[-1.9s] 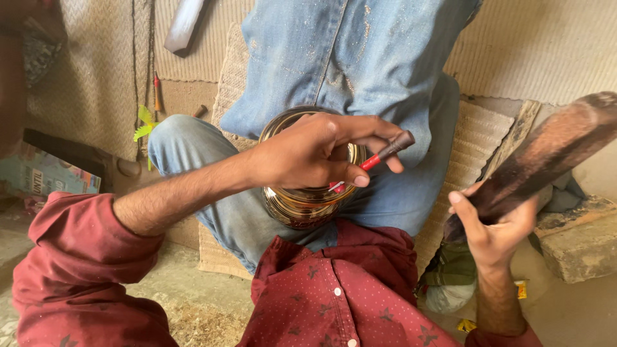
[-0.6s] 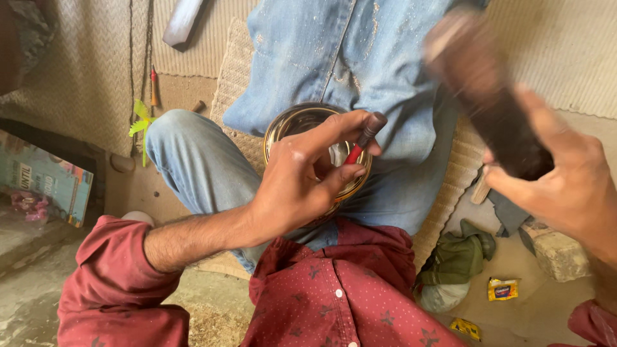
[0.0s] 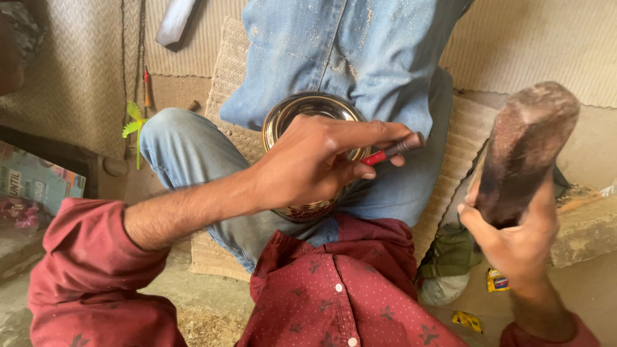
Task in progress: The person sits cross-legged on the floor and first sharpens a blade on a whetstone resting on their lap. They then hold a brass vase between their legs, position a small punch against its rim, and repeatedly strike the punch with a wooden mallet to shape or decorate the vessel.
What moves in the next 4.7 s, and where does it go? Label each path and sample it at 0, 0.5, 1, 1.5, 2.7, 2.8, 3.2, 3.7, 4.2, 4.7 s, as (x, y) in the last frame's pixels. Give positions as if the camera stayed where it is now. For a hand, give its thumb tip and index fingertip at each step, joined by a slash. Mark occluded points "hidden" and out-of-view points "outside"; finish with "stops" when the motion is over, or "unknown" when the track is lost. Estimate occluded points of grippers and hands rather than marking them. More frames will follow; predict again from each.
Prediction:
dark wooden mallet: (521, 156) (460, 210) (505, 260) (492, 189) (452, 115) (470, 107) (462, 147) (458, 202) (498, 274) (504, 262)
red punch with dark grip: (384, 154) (393, 191) (390, 207) (385, 153) (363, 125) (359, 129) (360, 156) (382, 180) (375, 211) (385, 183)
left hand: (369, 178)/(409, 128) (366, 204)/(432, 185) (362, 213)/(428, 214) (369, 178)/(423, 135) (354, 151)/(380, 94) (352, 154)/(374, 98) (348, 171)/(379, 127) (355, 198)/(414, 167) (349, 218)/(414, 222) (359, 195)/(422, 178)
right hand: (461, 202)/(491, 169) (428, 227)/(479, 207) (428, 229)/(476, 227) (441, 205)/(492, 189) (462, 169)/(484, 90) (467, 170)/(485, 94) (473, 185)/(496, 136) (436, 231)/(492, 197) (426, 230)/(450, 233) (440, 224)/(479, 224)

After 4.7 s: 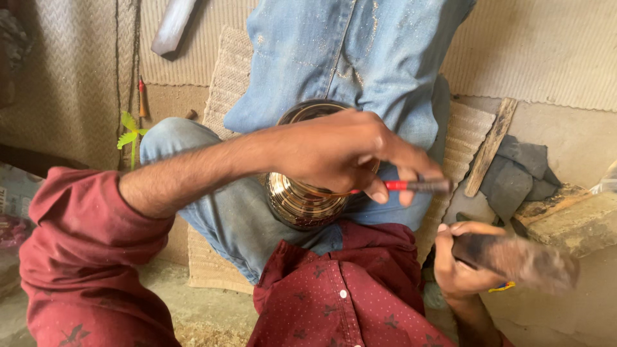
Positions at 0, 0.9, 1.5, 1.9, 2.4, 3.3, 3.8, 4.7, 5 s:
dark wooden mallet: (513, 259) (501, 170) (460, 139) (473, 121) (470, 160) (476, 229) (476, 270) (488, 210) (508, 185)
red punch with dark grip: (405, 186) (395, 161) (376, 135) (375, 135) (376, 153) (389, 207) (377, 221) (388, 151) (390, 164)
left hand: (378, 199)/(443, 180) (377, 184)/(433, 147) (368, 164)/(393, 107) (362, 167)/(390, 106) (365, 178)/(398, 129) (360, 218)/(426, 205) (349, 225)/(416, 232) (372, 180)/(421, 136) (369, 190)/(432, 150)
right hand: (447, 225)/(488, 223) (457, 206)/(521, 158) (471, 186)/(497, 118) (478, 183)/(511, 95) (479, 207)/(507, 154) (441, 234)/(497, 227) (432, 237)/(447, 248) (420, 199)/(458, 192) (435, 207)/(471, 194)

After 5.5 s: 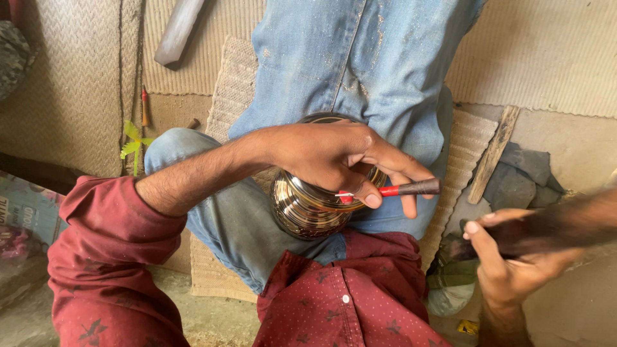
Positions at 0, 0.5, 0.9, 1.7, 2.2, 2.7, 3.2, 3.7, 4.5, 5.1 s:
dark wooden mallet: (540, 229) (509, 184) (476, 158) (470, 178) (540, 261) (458, 267) (490, 226) (548, 243) (505, 142) (501, 95)
red punch with dark grip: (396, 191) (392, 183) (384, 165) (366, 176) (381, 222) (370, 238) (381, 193) (379, 202) (368, 160) (342, 154)
left hand: (374, 211)/(436, 184) (373, 204)/(429, 168) (373, 188)/(414, 139) (353, 192)/(384, 150) (354, 227)/(417, 222) (341, 236)/(406, 249) (359, 218)/(426, 184) (355, 221)/(424, 202) (354, 183)/(392, 131) (339, 178)/(351, 117)
right hand: (481, 224)/(577, 214) (467, 220)/(530, 179) (468, 206)/(494, 159) (485, 209)/(506, 199) (451, 242)/(483, 241) (449, 245)/(467, 248) (449, 228)/(492, 223) (469, 235)/(550, 235) (465, 205)/(502, 153) (492, 175)/(512, 97)

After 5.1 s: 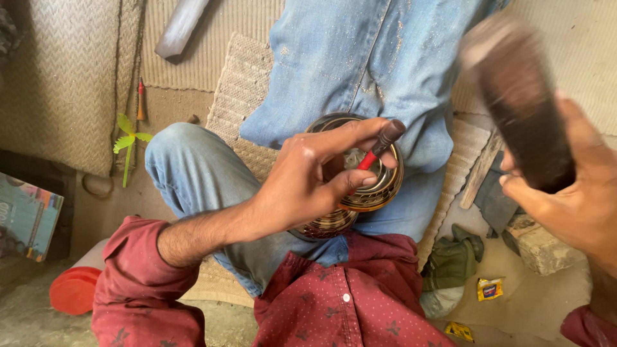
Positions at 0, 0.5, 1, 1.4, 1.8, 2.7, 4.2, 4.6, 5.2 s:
dark wooden mallet: (521, 104) (543, 127) (531, 238) (493, 274) (477, 256) (549, 228) (576, 57) (420, 95) (384, 226)
red punch with dark grip: (374, 153) (384, 165) (398, 210) (390, 233) (391, 226) (401, 196) (334, 151) (304, 128) (240, 133)
left hand: (368, 177)/(388, 117) (375, 190)/(406, 137) (374, 231)/(443, 207) (357, 231)/(434, 255) (365, 227)/(437, 237) (376, 219)/(440, 204) (344, 169)/(335, 119) (314, 139)/(291, 102) (256, 127)/(242, 107)
right hand: (506, 179)/(533, 106) (517, 196)/(556, 144) (468, 235)/(530, 219) (456, 241)/(467, 249) (451, 246)/(482, 240) (471, 225)/(503, 222) (517, 125)/(523, 92) (494, 139)/(461, 55) (383, 279)/(373, 234)

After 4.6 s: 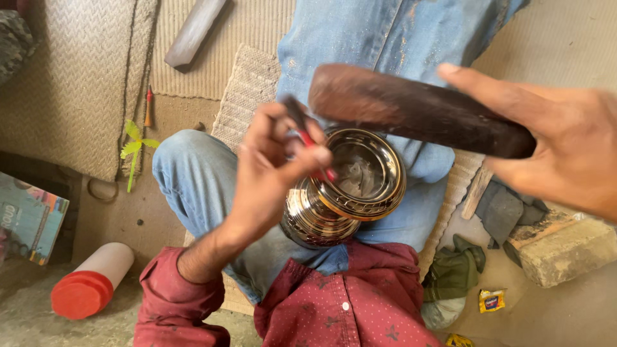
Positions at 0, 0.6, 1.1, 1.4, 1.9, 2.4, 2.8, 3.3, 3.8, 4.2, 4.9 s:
dark wooden mallet: (419, 111) (384, 235) (357, 261) (371, 219) (499, 269) (515, 176) (551, 142) (586, 162) (573, 133) (519, 166) (510, 224)
red punch with dark grip: (308, 140) (246, 143) (262, 171) (251, 206) (265, 210) (424, 160) (422, 155) (420, 155) (443, 169) (449, 178) (456, 216)
left hand: (318, 151)/(297, 115) (262, 137)/(249, 117) (274, 165)/(271, 152) (265, 207)/(257, 193) (282, 217)/(271, 203) (427, 185)/(434, 138) (428, 178)/(428, 127) (422, 181)/(426, 130) (432, 189)/(465, 145) (431, 203)/(469, 158) (433, 230)/(492, 213)
right hand: (489, 154)/(458, 76) (383, 288)/(373, 243) (378, 299)/(367, 252) (379, 269)/(354, 228) (436, 246)/(464, 234) (444, 208)/(458, 199) (480, 192)/(491, 187) (527, 178)/(546, 169) (515, 190)/(549, 151) (491, 210)/(512, 177) (460, 233)/(496, 219)

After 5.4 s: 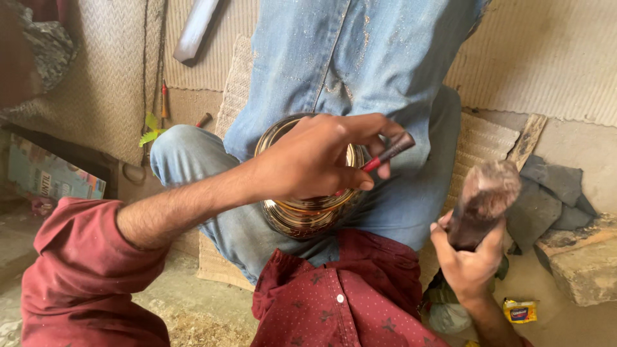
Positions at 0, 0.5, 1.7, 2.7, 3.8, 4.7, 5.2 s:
dark wooden mallet: (482, 204) (527, 160) (455, 110) (515, 194) (443, 252) (481, 176) (468, 121)
red punch with dark grip: (379, 160) (376, 163) (342, 148) (379, 194) (374, 234) (372, 176) (342, 151)
left hand: (371, 187)/(407, 139) (369, 190)/(409, 138) (344, 175)/(348, 117) (360, 213)/(409, 176) (354, 240)/(413, 242) (362, 200)/(411, 160) (342, 180)/(356, 120)
right hand: (436, 225)/(477, 203) (469, 196)/(532, 159) (476, 172)/(485, 87) (449, 236)/(489, 200) (432, 246)/(457, 243) (454, 220)/(489, 172) (466, 188)/(480, 113)

